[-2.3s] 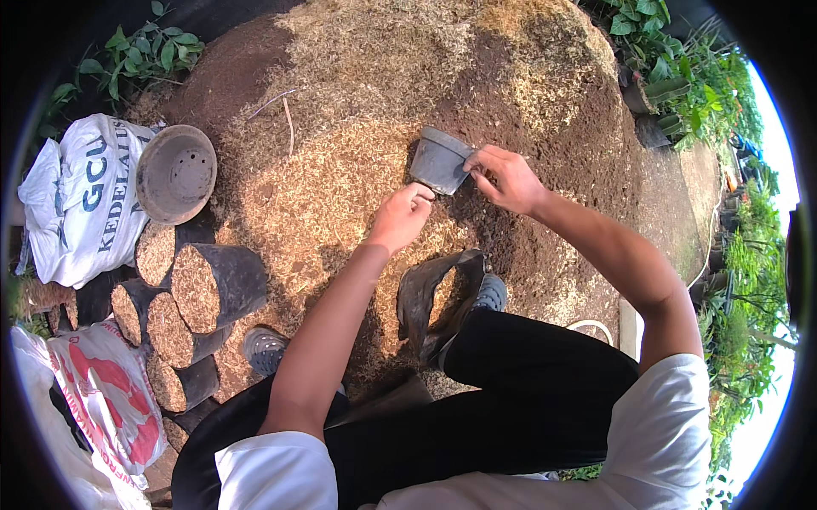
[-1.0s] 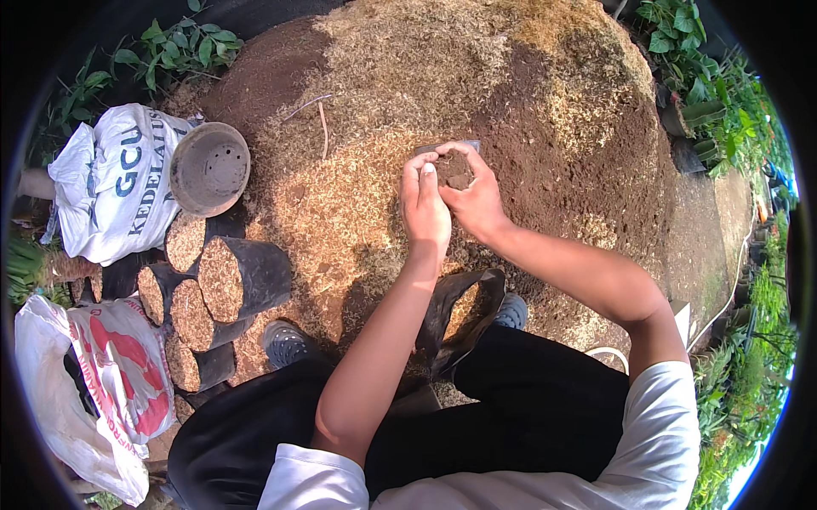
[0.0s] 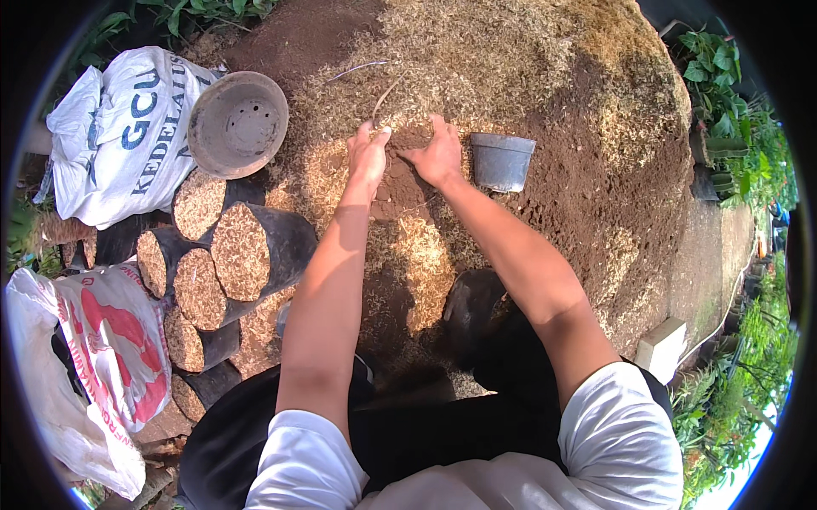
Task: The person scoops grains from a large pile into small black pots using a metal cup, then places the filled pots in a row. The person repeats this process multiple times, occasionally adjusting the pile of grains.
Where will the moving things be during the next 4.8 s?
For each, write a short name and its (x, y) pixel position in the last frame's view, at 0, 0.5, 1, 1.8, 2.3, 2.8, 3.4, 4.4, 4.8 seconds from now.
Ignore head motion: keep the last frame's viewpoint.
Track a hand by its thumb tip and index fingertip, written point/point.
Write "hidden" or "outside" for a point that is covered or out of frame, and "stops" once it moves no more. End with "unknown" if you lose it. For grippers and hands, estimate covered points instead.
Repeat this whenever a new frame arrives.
thin wooden stick: (384, 98) (401, 139) (367, 132) (367, 132) (350, 145) (368, 70) (359, 134) hidden hidden
left hand: (389, 126)/(367, 118) (376, 165)/(378, 163) (389, 160)/(360, 168) (397, 213)/(378, 225) (395, 154)/(367, 150) (393, 86)/(381, 94) (384, 126)/(355, 122) (383, 152)/(374, 153) (387, 147)/(379, 130)
right hand: (398, 152)/(430, 113) (429, 178)/(435, 148) (407, 174)/(446, 161) (418, 230)/(441, 197) (417, 174)/(442, 136) (400, 110)/(432, 90) (403, 132)/(445, 95) (402, 154)/(433, 140) (418, 140)/(429, 125)

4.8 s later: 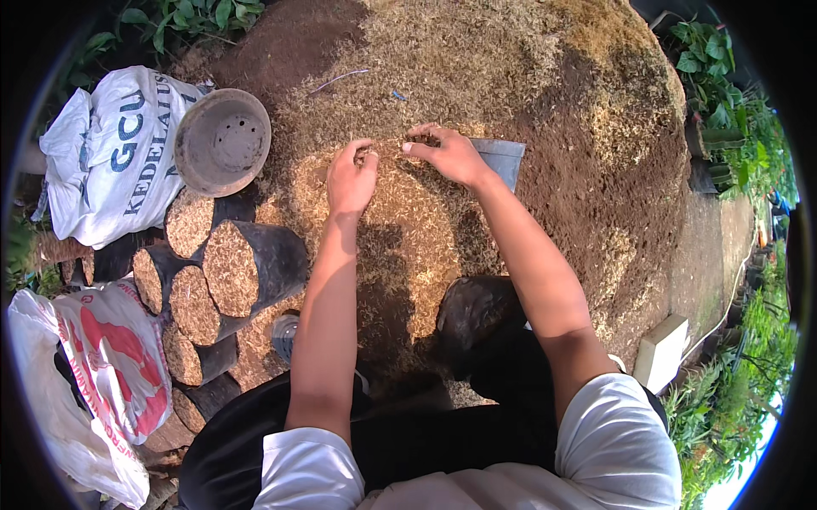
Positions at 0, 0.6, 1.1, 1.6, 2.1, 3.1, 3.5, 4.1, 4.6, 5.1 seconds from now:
small gray plastic pot: (498, 163) (498, 163) (498, 163) (498, 163) (487, 164) (442, 145) (440, 161) (450, 142) (436, 124) (474, 134)
left hand: (373, 157)/(366, 139) (374, 121)/(388, 110) (370, 184)/(350, 183) (358, 139)/(374, 136) (361, 185)/(363, 165) (414, 197)/(377, 166) (416, 193)/(386, 155) (391, 196)/(381, 167) (331, 148)/(342, 133) (398, 219)/(363, 185)
right hand: (403, 148)/(416, 132) (390, 157)/(401, 114) (403, 181)/(435, 158) (410, 145)/(434, 131) (492, 127)/(515, 122) (451, 176)/(430, 133) (439, 188)/(437, 140) (475, 160)/(475, 132) (463, 141)/(458, 131) (485, 146)/(498, 111)

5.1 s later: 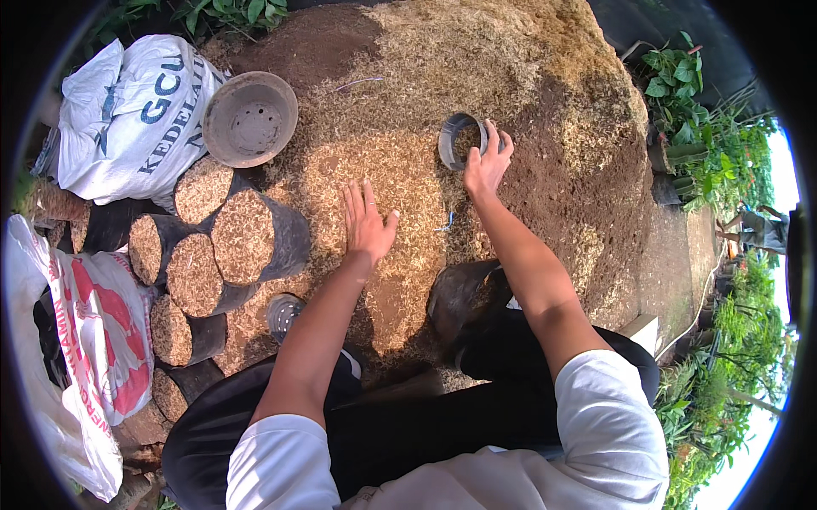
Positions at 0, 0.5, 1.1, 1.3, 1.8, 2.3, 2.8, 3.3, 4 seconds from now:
small gray plastic pot: (465, 142) (446, 166) (427, 174) (426, 173) (456, 151) (506, 185) (478, 201) (461, 244) (427, 264)
black plastic planting bag: (465, 302) (465, 302) (465, 302) (465, 302) (465, 302) (470, 303) (422, 280) (419, 287) (407, 290)
left hand: (394, 212)/(364, 181) (410, 200)/(383, 176) (406, 158)/(380, 138) (409, 149)/(383, 126) (413, 180)/(396, 183) (444, 284)/(430, 284) (385, 241)/(367, 252) (391, 242)/(381, 243) (395, 241)/(391, 239)
right hand: (473, 151)/(486, 123) (444, 191)/(445, 152) (443, 180)/(444, 151) (447, 178)/(445, 153) (479, 158)/(470, 137) (531, 191)/(514, 173) (510, 207)/(495, 170) (480, 271)/(466, 227) (454, 304)/(427, 291)

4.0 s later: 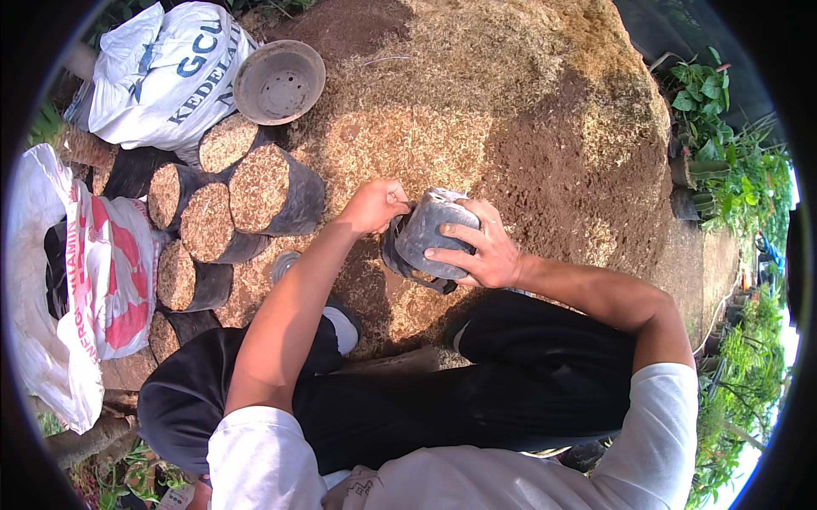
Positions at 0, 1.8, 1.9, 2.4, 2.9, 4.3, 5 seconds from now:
small gray plastic pot: (435, 233) (454, 132) (451, 130) (445, 133) (440, 134) (441, 235) (442, 247)
black plastic planting bag: (414, 259) (428, 252) (428, 252) (428, 252) (428, 252) (413, 266) (400, 264)
left hand: (406, 210)/(403, 208) (418, 142)/(395, 111) (419, 139)/(399, 109) (422, 140)/(409, 110) (407, 133)/(399, 109) (388, 262)/(381, 276) (410, 207)/(411, 199)
right hand: (458, 277)/(431, 255) (447, 160)/(455, 120) (443, 156)/(455, 120) (448, 139)/(460, 115) (461, 134)/(461, 118) (448, 274)/(434, 246) (460, 287)/(439, 275)

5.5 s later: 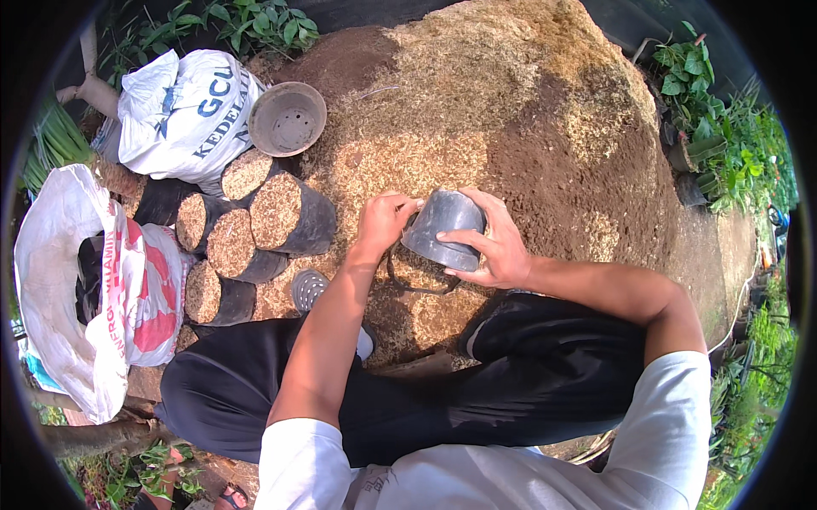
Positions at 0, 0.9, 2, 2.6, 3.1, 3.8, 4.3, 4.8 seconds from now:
small gray plastic pot: (444, 228) (474, 147) (437, 159) (456, 174) (444, 230) (437, 239) (443, 236) (475, 153)
black plastic planting bag: (420, 270) (430, 260) (430, 260) (430, 260) (424, 268) (418, 270) (420, 270) (431, 257)
left hand: (413, 202)/(415, 201) (412, 204)/(400, 175) (424, 164)/(418, 139) (420, 191)/(406, 184) (403, 238)/(397, 226) (400, 233)/(396, 228) (401, 233)/(397, 228) (397, 246)/(379, 250)
right hand: (454, 269)/(444, 233) (460, 172)/(465, 142) (445, 158)/(444, 147) (475, 167)/(470, 145) (448, 263)/(436, 226) (452, 279)/(432, 246) (455, 277)/(442, 242) (489, 159)/(499, 168)

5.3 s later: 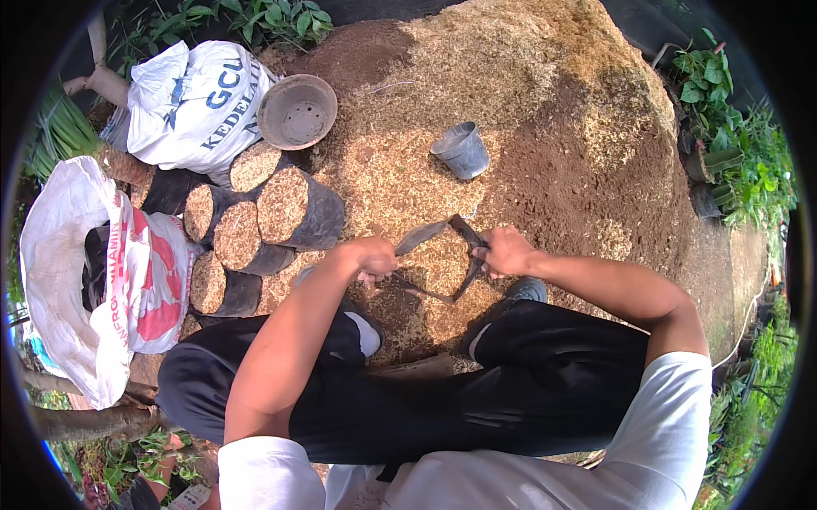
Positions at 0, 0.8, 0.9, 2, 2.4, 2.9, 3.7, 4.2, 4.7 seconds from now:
black plastic planting bag: (437, 259) (438, 270) (438, 268) (432, 271) (434, 273) (432, 275) (434, 281) (433, 287) (444, 287)
left hand: (388, 269)/(376, 275) (412, 254)/(383, 265) (406, 247)/(389, 259) (379, 279)/(364, 286) (404, 267)/(376, 265) (389, 287)/(373, 288) (391, 260)/(381, 257) (402, 276)/(378, 275) (393, 286)/(383, 289)
right hand: (476, 259)/(484, 256) (457, 282)/(477, 299) (457, 280)/(471, 297) (474, 254)/(490, 267) (462, 272)/(491, 285) (472, 264)/(496, 274) (465, 282)/(489, 293) (469, 264)/(500, 281) (475, 266)/(492, 272)

